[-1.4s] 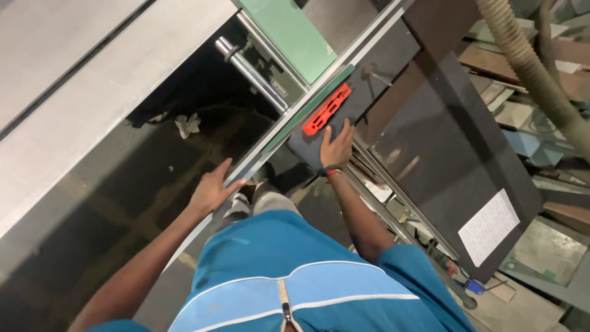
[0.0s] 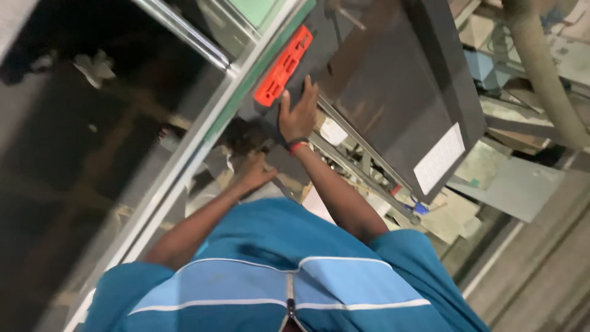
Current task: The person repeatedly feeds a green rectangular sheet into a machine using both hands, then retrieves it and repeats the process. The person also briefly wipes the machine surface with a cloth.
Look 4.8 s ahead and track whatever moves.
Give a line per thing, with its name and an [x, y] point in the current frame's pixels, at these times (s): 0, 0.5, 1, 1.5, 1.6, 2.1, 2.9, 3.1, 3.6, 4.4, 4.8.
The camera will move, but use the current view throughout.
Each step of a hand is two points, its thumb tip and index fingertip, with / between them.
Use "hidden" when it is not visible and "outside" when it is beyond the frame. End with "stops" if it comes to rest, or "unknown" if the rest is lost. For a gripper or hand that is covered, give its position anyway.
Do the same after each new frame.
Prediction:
aluminium saw fence with dark base: [247, 78] [248, 70] [252, 62] [256, 61] [254, 62] [270, 91] stops
left hand: [276, 164]/[265, 147] [299, 173]/[286, 173] [206, 147]/[184, 124] [208, 145]/[184, 119] [209, 147]/[182, 120] [210, 146]/[183, 123] [227, 156]/[200, 132] [229, 152]/[208, 134] [220, 138]/[203, 122] [217, 145]/[204, 132] [212, 139]/[205, 135]
right hand: [285, 91]/[310, 76] [284, 83]/[309, 67] [287, 82]/[313, 67] [289, 87]/[315, 71] [288, 88]/[314, 72] [288, 89]/[314, 73] [299, 99]/[326, 84] [301, 99]/[329, 84] [301, 99]/[331, 84] [301, 108]/[329, 95] [307, 109]/[333, 96]

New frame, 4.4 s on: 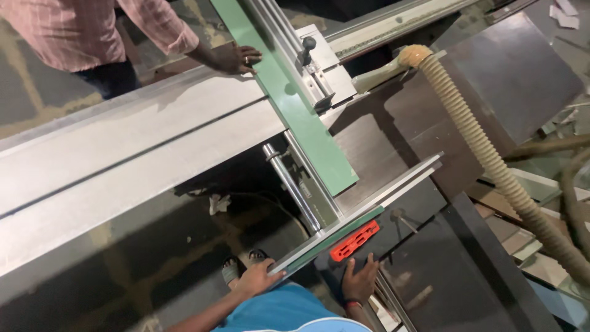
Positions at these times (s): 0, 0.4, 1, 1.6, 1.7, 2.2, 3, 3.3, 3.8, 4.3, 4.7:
left hand: [283, 273]/[274, 263] [283, 266]/[275, 264] [244, 271]/[234, 268] [235, 280]/[229, 279] [230, 282]/[221, 278] [226, 284]/[220, 292] [220, 285]/[213, 292] stops
right hand: [351, 257]/[373, 251] [355, 259]/[376, 253] [376, 260]/[395, 256] [369, 258]/[389, 250] [368, 257]/[388, 249] [360, 258]/[381, 248] stops

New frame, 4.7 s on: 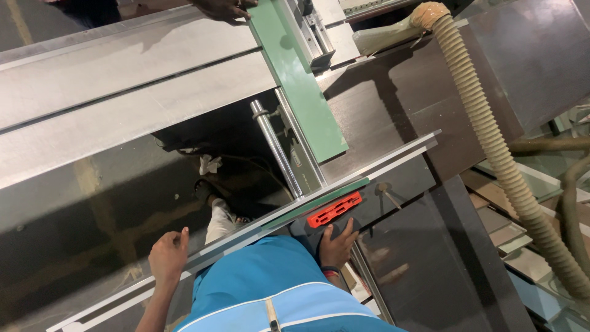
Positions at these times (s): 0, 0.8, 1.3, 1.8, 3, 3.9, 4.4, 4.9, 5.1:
green rectangular sheet piece: [317, 124] [317, 124] [317, 124] [317, 124] [317, 124] [317, 124] [317, 124] [411, 90] [414, 88]
left hand: [186, 231]/[180, 239] [185, 231]/[179, 239] [185, 231]/[178, 230] [190, 228]/[183, 235] [186, 229]/[180, 236] [184, 233]/[178, 240] [185, 238]/[179, 245] [190, 242]/[183, 249] [188, 248]/[181, 255]
right hand: [330, 225]/[353, 219] [331, 225]/[353, 218] [330, 225]/[353, 218] [331, 223]/[353, 216] [328, 220]/[349, 213] [327, 219]/[348, 210] [356, 175]/[382, 168] [386, 112]/[404, 104] [393, 109]/[415, 100]

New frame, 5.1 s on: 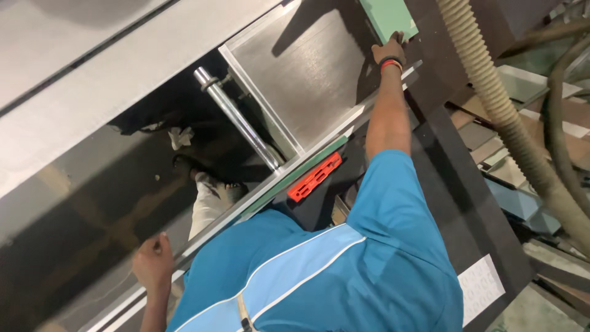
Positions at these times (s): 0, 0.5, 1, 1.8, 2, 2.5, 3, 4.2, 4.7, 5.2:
green rectangular sheet piece: [389, 18] [383, 20] [315, 78] [287, 101] [283, 105] [280, 104] [284, 105] hidden hidden [526, 13]
left hand: [164, 235]/[160, 242] [159, 237]/[155, 242] [149, 239]/[145, 249] [133, 234]/[131, 242] [134, 232]/[133, 240] [131, 232]/[131, 241] [136, 232]/[133, 241] [168, 238]/[165, 248] [152, 243]/[148, 249] [140, 242]/[139, 247]
right hand: [371, 47]/[397, 31] [346, 64]/[369, 50] [266, 110]/[274, 89] [263, 129]/[262, 100] [260, 135]/[259, 104] [259, 132]/[261, 101] [257, 128]/[257, 100] [307, 81]/[314, 65] [292, 133]/[297, 134] [292, 136]/[300, 141]

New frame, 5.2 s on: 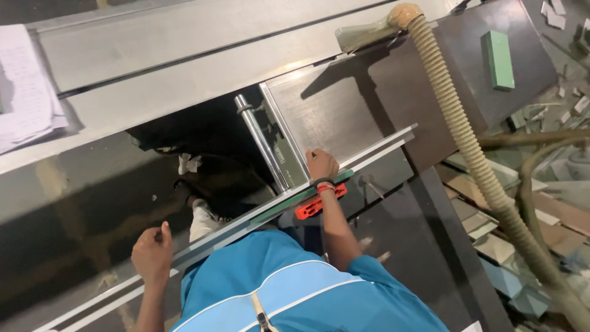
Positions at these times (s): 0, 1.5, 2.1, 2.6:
left hand: [166, 224]/[161, 232] [174, 211]/[166, 207] [156, 181]/[177, 163] [141, 174]/[153, 134]
right hand: [307, 150]/[313, 156] [305, 142]/[307, 143] [196, 176]/[177, 123] [186, 162]/[177, 130]

